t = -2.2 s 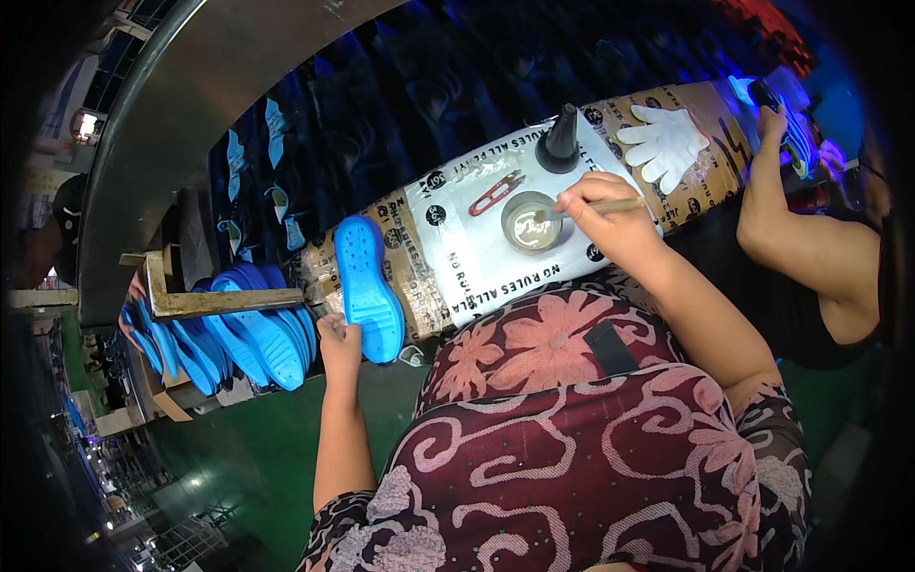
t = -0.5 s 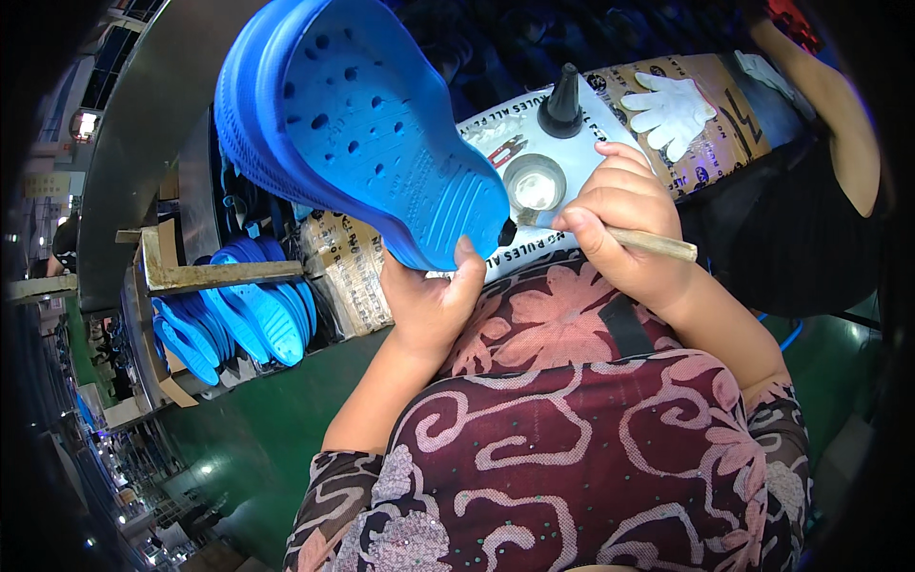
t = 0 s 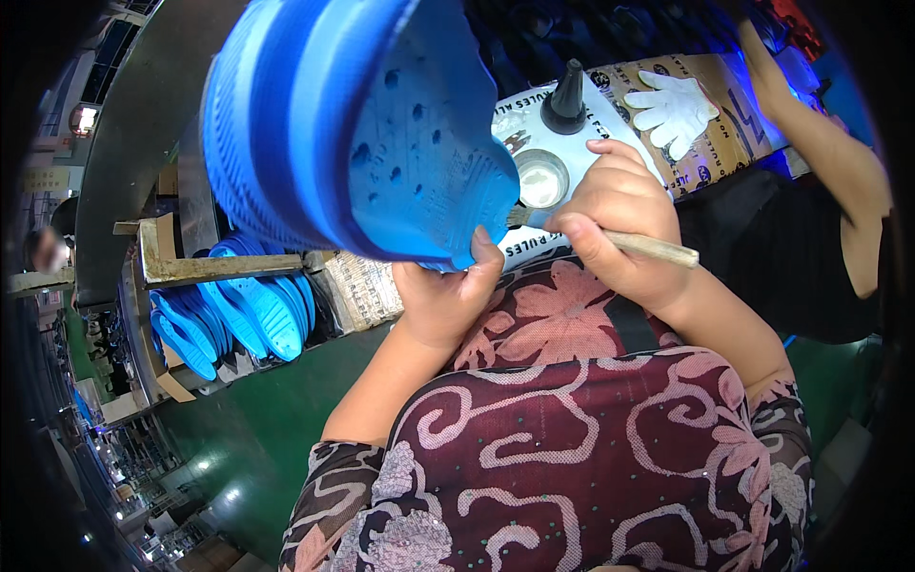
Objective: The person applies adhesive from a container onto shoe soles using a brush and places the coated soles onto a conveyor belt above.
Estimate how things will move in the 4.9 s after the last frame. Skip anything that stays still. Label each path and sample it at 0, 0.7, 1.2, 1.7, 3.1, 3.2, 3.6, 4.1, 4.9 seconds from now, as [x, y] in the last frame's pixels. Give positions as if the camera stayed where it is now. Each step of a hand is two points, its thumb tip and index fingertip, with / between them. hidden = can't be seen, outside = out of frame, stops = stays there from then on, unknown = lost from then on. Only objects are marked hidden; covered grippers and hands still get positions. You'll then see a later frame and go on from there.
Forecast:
wooden-handled glue brush: [603, 237] [608, 244] [681, 212] [744, 222] hidden hidden [326, 263] [412, 245] [419, 216]
blue shoe sole: [372, 140] [467, 152] [461, 34] hidden hidden hidden hidden hidden hidden
stack of blue shoe soles: [233, 317] [233, 317] [233, 317] [233, 317] [233, 317] [226, 313] [241, 332] [319, 345] [305, 257]
stack of blue shoe soles: [266, 300] [266, 300] [266, 300] [266, 300] [266, 300] [266, 300] [290, 305] [356, 279] [383, 226]
left hand: [482, 231]/[459, 203] [503, 234]/[488, 197] [462, 217]/[424, 124] unknown
right hand: [559, 227]/[570, 227] [549, 221]/[564, 222] [651, 183]/[662, 205] [726, 187]/[722, 210] [405, 169]/[388, 172] [347, 203]/[332, 200] [315, 300]/[330, 260] [417, 290]/[426, 241] [426, 262]/[458, 220]

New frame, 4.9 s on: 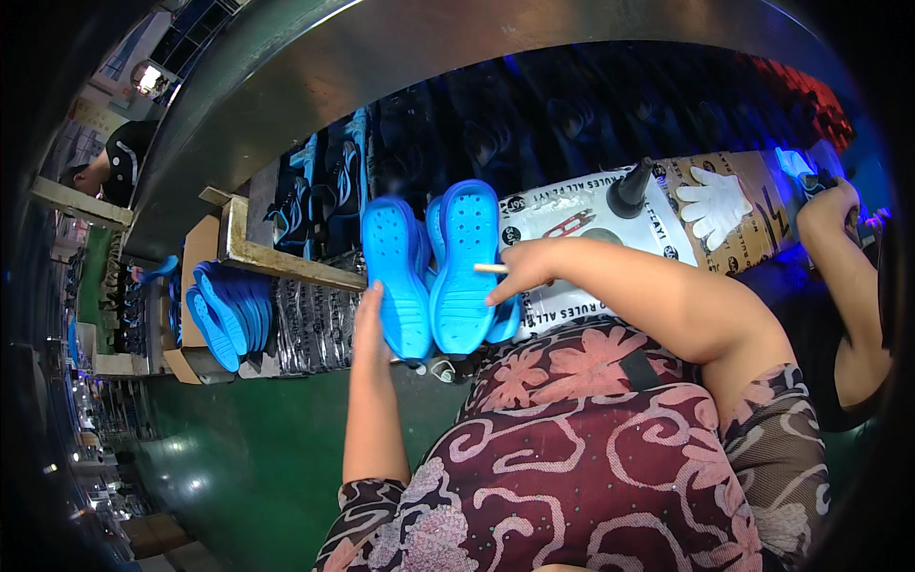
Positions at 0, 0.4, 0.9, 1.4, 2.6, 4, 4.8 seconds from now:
wooden-handled glue brush: [490, 267] [496, 253] [669, 239] [635, 254] [649, 287] [646, 288] [752, 293]
stack of blue shoe soles: [399, 279] [390, 281] [423, 279] stops
stack of blue shoe soles: [466, 269] [460, 267] [460, 294] stops
blue shoe sole: hidden hidden [453, 272] [490, 286] [468, 183] [464, 217] hidden
left hand: [377, 285]/[390, 281] [378, 299]/[378, 299] [438, 306]/[424, 284] [505, 338]/[504, 314] [542, 270]/[513, 237] [562, 270]/[556, 257] unknown
right hand: [492, 309]/[521, 278] [502, 290]/[514, 261] [688, 206]/[647, 231] [620, 245]/[622, 254] [627, 276]/[630, 278] [618, 278]/[625, 280] [744, 270]/[738, 279]

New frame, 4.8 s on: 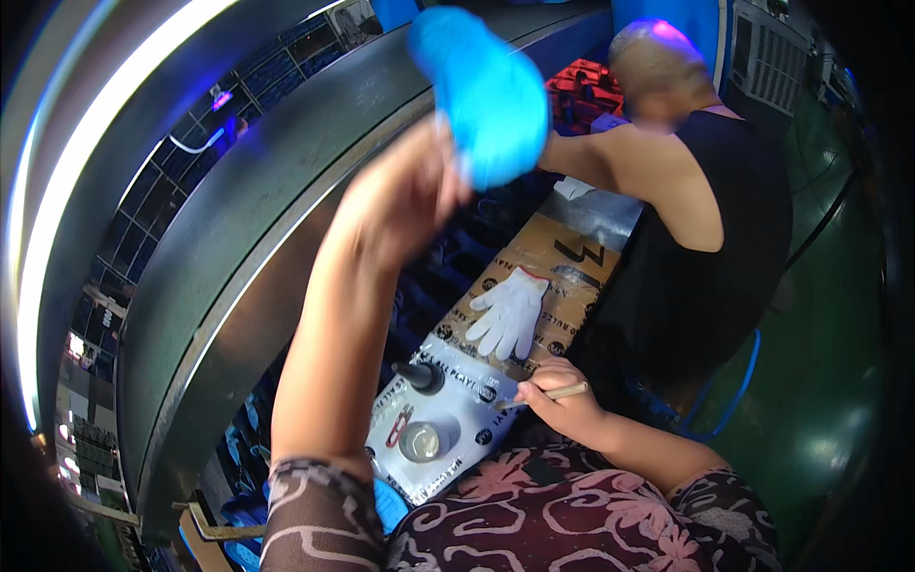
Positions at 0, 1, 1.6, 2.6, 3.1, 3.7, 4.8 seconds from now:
wooden-handled glue brush: [546, 396] [480, 420] [468, 424] [423, 483] [419, 484] [422, 471] [429, 469]
blue shoe sole: hidden [312, 517] [316, 505] [295, 464] [287, 470] stops
left hand: [437, 128]/[452, 135] [335, 547]/[319, 543] [336, 528]/[340, 514] [380, 497]/[356, 483] [380, 497]/[367, 488] [379, 498]/[368, 490] [375, 493]/[346, 479]
right hand: [521, 389]/[524, 397] [464, 409]/[470, 423] [450, 412]/[457, 426] [395, 486]/[410, 482] [391, 485]/[408, 482] [393, 471]/[411, 473] [406, 477]/[417, 471]

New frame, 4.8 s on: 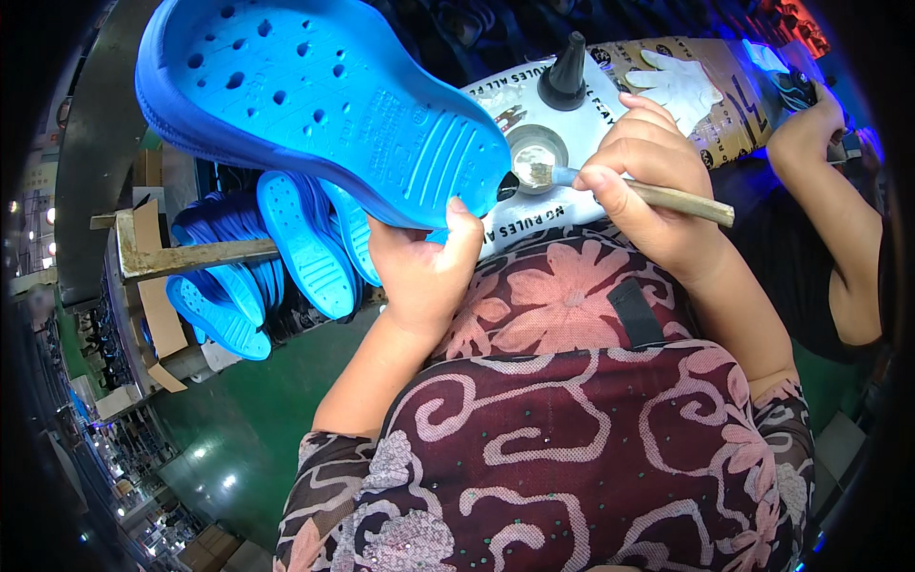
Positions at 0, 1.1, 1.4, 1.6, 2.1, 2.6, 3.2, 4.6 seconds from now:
wooden-handled glue brush: [629, 190] [675, 185] [703, 216] [740, 211] [712, 193] [671, 189] [621, 154] [600, 150]
blue shoe sole: [329, 114] [243, 70] [754, 37] hidden hidden hidden hidden hidden
left hand: [463, 205]/[414, 168] [437, 177]/[396, 107] [696, 153]/[641, 69] unknown
right hand: [578, 186]/[593, 186] [655, 164]/[643, 183] [688, 181]/[676, 192] [725, 183]/[714, 195] [700, 178]/[686, 194] [661, 166]/[647, 186] [607, 128]/[599, 152] [572, 144]/[578, 151]

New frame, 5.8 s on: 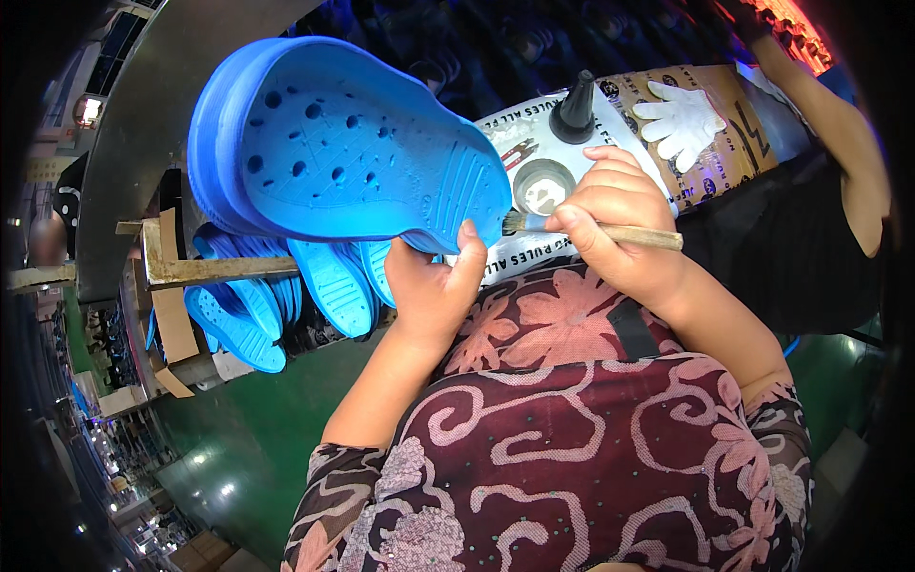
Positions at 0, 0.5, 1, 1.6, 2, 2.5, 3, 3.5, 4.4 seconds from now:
wooden-handled glue brush: [596, 232] [617, 212] [607, 237] [619, 237] [690, 231] [735, 231] [678, 202] [653, 204] [629, 234]
blue shoe sole: [355, 150] [357, 158] [348, 190] [378, 221] [651, 18] hidden hidden hidden hidden
blue shoe sole: hidden hidden hidden hidden hidden hidden hidden [319, 268] [395, 141]
left hand: [469, 228]/[442, 201] [476, 234]/[445, 201] [481, 231]/[451, 199] [484, 223]/[467, 210] [537, 250]/[497, 120] unknown
right hand: [563, 214]/[566, 224] [576, 198]/[582, 205] [565, 225]/[572, 230] [578, 220]/[593, 227] [671, 204]/[668, 224] [723, 203]/[713, 216] [667, 180]/[654, 201] [649, 172]/[634, 201] [597, 213]/[602, 227]

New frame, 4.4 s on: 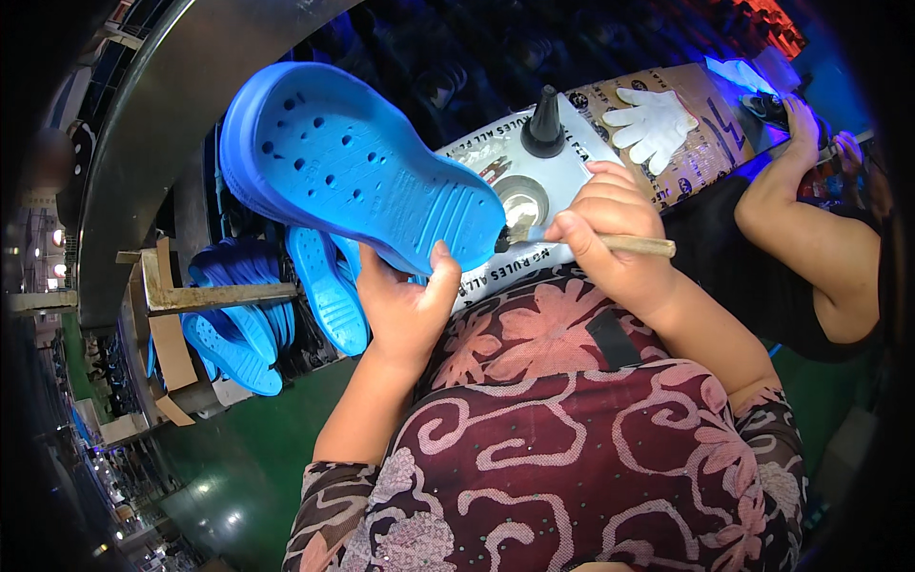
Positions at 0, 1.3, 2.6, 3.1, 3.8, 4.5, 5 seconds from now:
wooden-handled glue brush: [592, 240] [591, 241] [719, 229] [639, 199] [565, 198] [596, 224] [580, 245]
blue shoe sole: hidden hidden hidden hidden [366, 258] [354, 169] [364, 156]
left hand: [442, 247]/[397, 205] [454, 247]/[421, 224] unknown
right hand: [557, 223]/[565, 237] [548, 239]/[560, 240] [713, 204]/[701, 219] [638, 176]/[622, 200] [543, 188]/[553, 200] [585, 193]/[575, 215] [543, 241]/[553, 240]

